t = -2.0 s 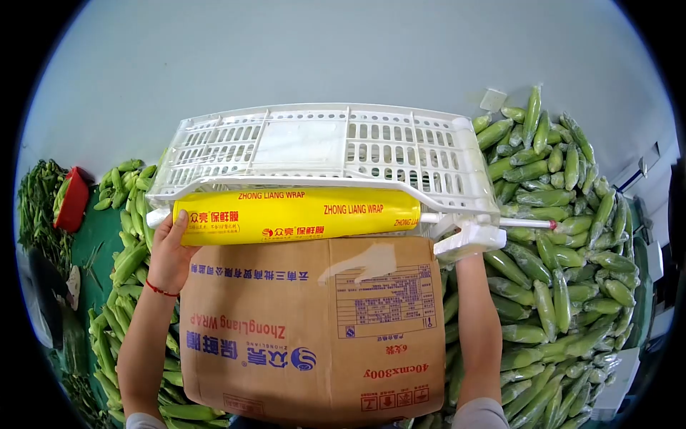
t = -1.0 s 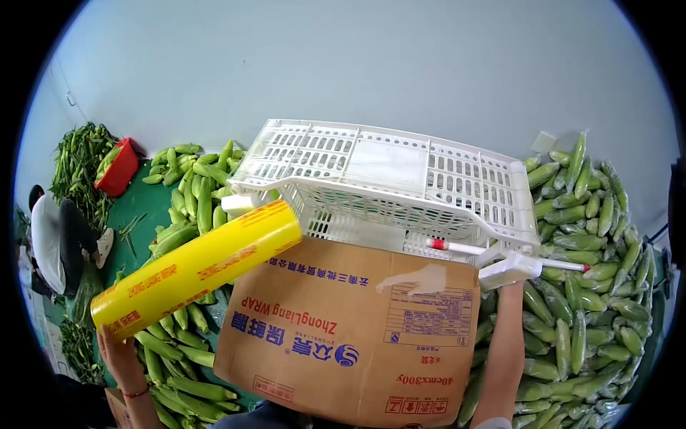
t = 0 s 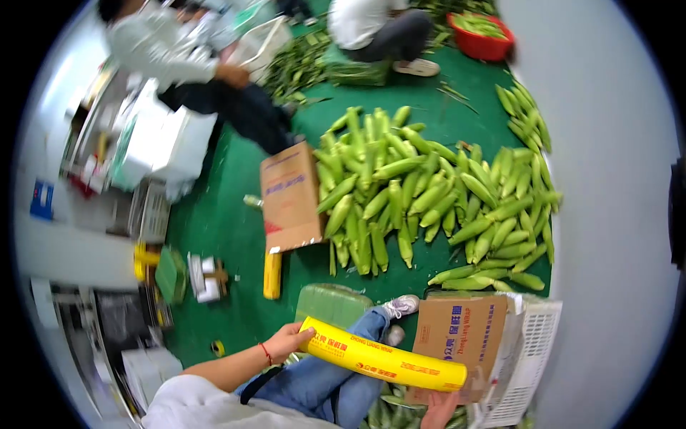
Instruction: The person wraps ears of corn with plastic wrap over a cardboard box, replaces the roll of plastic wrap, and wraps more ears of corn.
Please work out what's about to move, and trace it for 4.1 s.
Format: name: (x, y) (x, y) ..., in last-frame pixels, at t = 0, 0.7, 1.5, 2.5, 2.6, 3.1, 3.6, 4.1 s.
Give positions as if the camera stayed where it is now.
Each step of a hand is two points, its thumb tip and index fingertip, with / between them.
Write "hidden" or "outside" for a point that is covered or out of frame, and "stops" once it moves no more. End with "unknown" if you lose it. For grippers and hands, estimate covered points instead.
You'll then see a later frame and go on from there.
empty yellow wrap tube: (381, 361) (270, 387) (227, 305) (227, 303) (221, 308) (217, 300) stops
full yellow plastic wrap roll: (272, 272) (272, 272) (272, 272) (272, 272) (272, 272) (272, 272) (266, 250) (237, 299)
left hand: (313, 327)/(318, 331) (213, 405)/(224, 395) (218, 328)/(220, 327) (221, 326)/(222, 323) (214, 330)/(215, 327) (217, 311)/(216, 311) (213, 315)/(208, 310) (231, 305)/(236, 307)
right hand: (458, 394)/(455, 386) (404, 343)/(397, 336) (301, 255)/(305, 262) (274, 235)/(279, 239) (275, 260)/(281, 260) (268, 289)/(272, 298) (273, 269)/(274, 269) (249, 317)/(256, 316)

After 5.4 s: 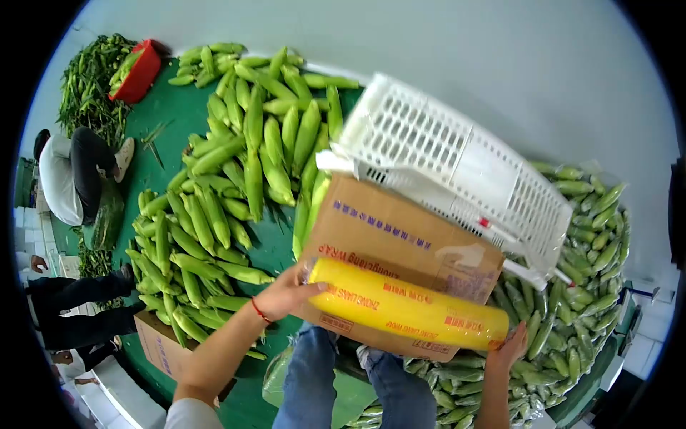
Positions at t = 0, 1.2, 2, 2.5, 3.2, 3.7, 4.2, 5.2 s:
full yellow plastic wrap roll: (407, 308) (395, 330) (385, 328) (385, 328) (385, 328) (385, 328) (385, 328) (404, 314)
open cardboard box with red corner: (171, 352) (171, 352) (171, 352) (171, 352) (171, 352) (171, 352) (177, 360) (193, 391)
loose clear plastic wrapper: hidden (396, 335) (437, 394) outside (291, 417) (242, 365) hidden hidden
left hand: (321, 281)/(328, 265) (300, 290)/(305, 301) (251, 315)/(263, 322) (148, 371)/(176, 364) (291, 424)/(279, 402) (246, 374)/(242, 367) (194, 351)/(190, 344) (315, 316)/(304, 292)
right hand: (525, 325)/(518, 334) (481, 345)/(467, 339) (598, 372)/(581, 380) (574, 418)/(589, 400) outside/(300, 420) (284, 419)/(269, 410) (460, 355)/(464, 341) (476, 345)/(482, 335)

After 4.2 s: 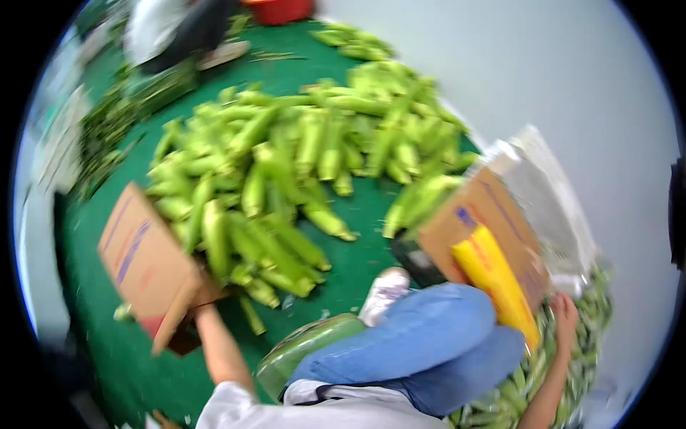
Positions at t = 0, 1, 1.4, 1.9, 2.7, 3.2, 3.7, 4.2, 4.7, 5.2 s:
full yellow plastic wrap roll: (499, 287) (510, 279) (512, 284) (515, 294) (511, 289) (510, 289) (510, 289) (519, 284) (512, 293) (525, 260)
open cardboard box with red corner: (152, 268) (257, 278) stops
left hand: (188, 271)/(189, 259) (481, 239)/(486, 212) (493, 235)/(507, 222) (499, 251)/(506, 243) (489, 243)/(495, 237) (491, 246)/(498, 240) (490, 247)/(496, 241) (505, 235)/(506, 234) (510, 274)/(501, 264) (524, 244)/(519, 246)
right hand: (560, 300)/(556, 296) (542, 326)/(541, 324) (545, 318)/(548, 314) (545, 325)/(544, 326) (537, 334)/(541, 333) (537, 339)/(536, 340) (537, 339)/(536, 340) (546, 337)/(544, 336) (537, 319)/(540, 324) (548, 308)/(550, 316)

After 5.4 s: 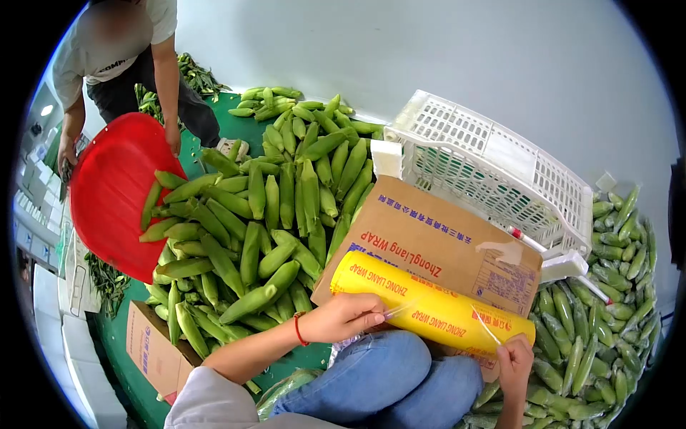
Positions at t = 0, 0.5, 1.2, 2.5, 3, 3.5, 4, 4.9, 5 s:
full yellow plastic wrap roll: (432, 308) (430, 303) (427, 310) (456, 324) (439, 322) (433, 326) (441, 305) (456, 199) (458, 198)
left hand: (383, 321)/(376, 320) (485, 340)/(494, 325) (468, 364)/(467, 350) (341, 292)/(344, 291) (326, 343)/(329, 342) (322, 295)/(323, 294) (357, 269)/(365, 262) (395, 192)/(389, 177) (398, 178)/(393, 163)
right hand: (498, 349)/(504, 354) (504, 338)/(502, 340) (495, 354)/(494, 355) (498, 355)/(496, 352) (461, 392)/(465, 389) (455, 380)/(462, 380) (504, 384)/(509, 375) (571, 278)/(565, 274) (573, 270)/(564, 263)

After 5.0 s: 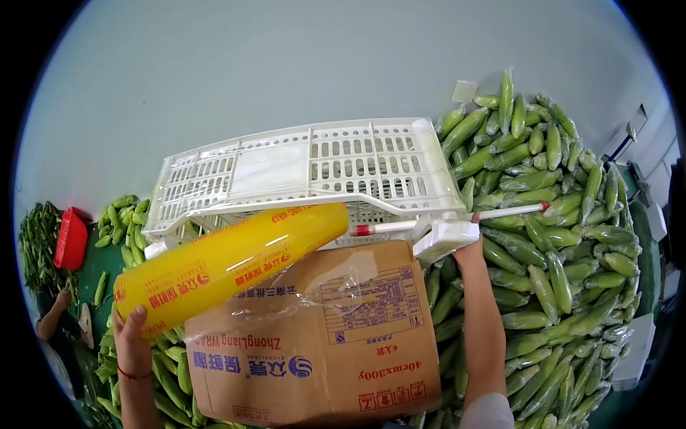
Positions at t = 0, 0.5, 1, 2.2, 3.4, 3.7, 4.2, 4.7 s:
full yellow plastic wrap roll: (230, 265) (243, 249) (255, 245) (296, 230) (284, 230) (285, 233) (291, 230) (295, 230)
white rod with red tips: (454, 219) (457, 217) (439, 216) (374, 219) (336, 223) (333, 221) (333, 225) (330, 226)
left hand: (138, 307)/(141, 284) (148, 273)/(155, 254) (175, 268)/(182, 248) (236, 230)/(222, 230) (239, 237)/(235, 221) stops
right hand: (472, 213)/(458, 211) (473, 200)/(462, 202) (472, 198)/(461, 199) (468, 208)/(458, 211) (453, 210)/(445, 216) (447, 209)/(440, 215) (459, 213)/(452, 219) (464, 217)/(458, 218)

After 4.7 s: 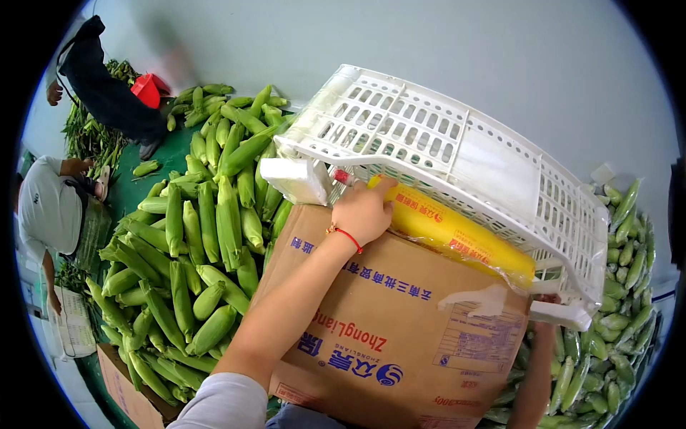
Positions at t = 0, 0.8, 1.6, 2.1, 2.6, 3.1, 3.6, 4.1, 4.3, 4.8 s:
full yellow plastic wrap roll: (453, 232) (451, 233) (441, 235) (446, 233) (438, 225) (455, 235) (449, 237) (442, 234) stops
white rod with red tips: (448, 228) (429, 221) (430, 229) (438, 230) (438, 230) (438, 230) (438, 230) (438, 230) hidden hidden
green ear of corn: hidden hidden hidden hidden hidden hidden hidden (232, 381) (237, 381) (201, 374)
left hand: (387, 206)/(390, 185) (387, 205)/(388, 186) (387, 205)/(389, 185) (396, 199)/(396, 186) (391, 219)/(397, 206) (411, 212)/(405, 204) (280, 404)/(273, 410) (285, 416)/(291, 414) (238, 377)/(236, 362) (214, 397)/(198, 365)
right hand: (559, 290)/(554, 288) (556, 280)/(552, 274) (552, 281)/(548, 276) (511, 344)/(518, 335) (526, 258)/(523, 256) (558, 298)/(550, 295) outside outside outside outside

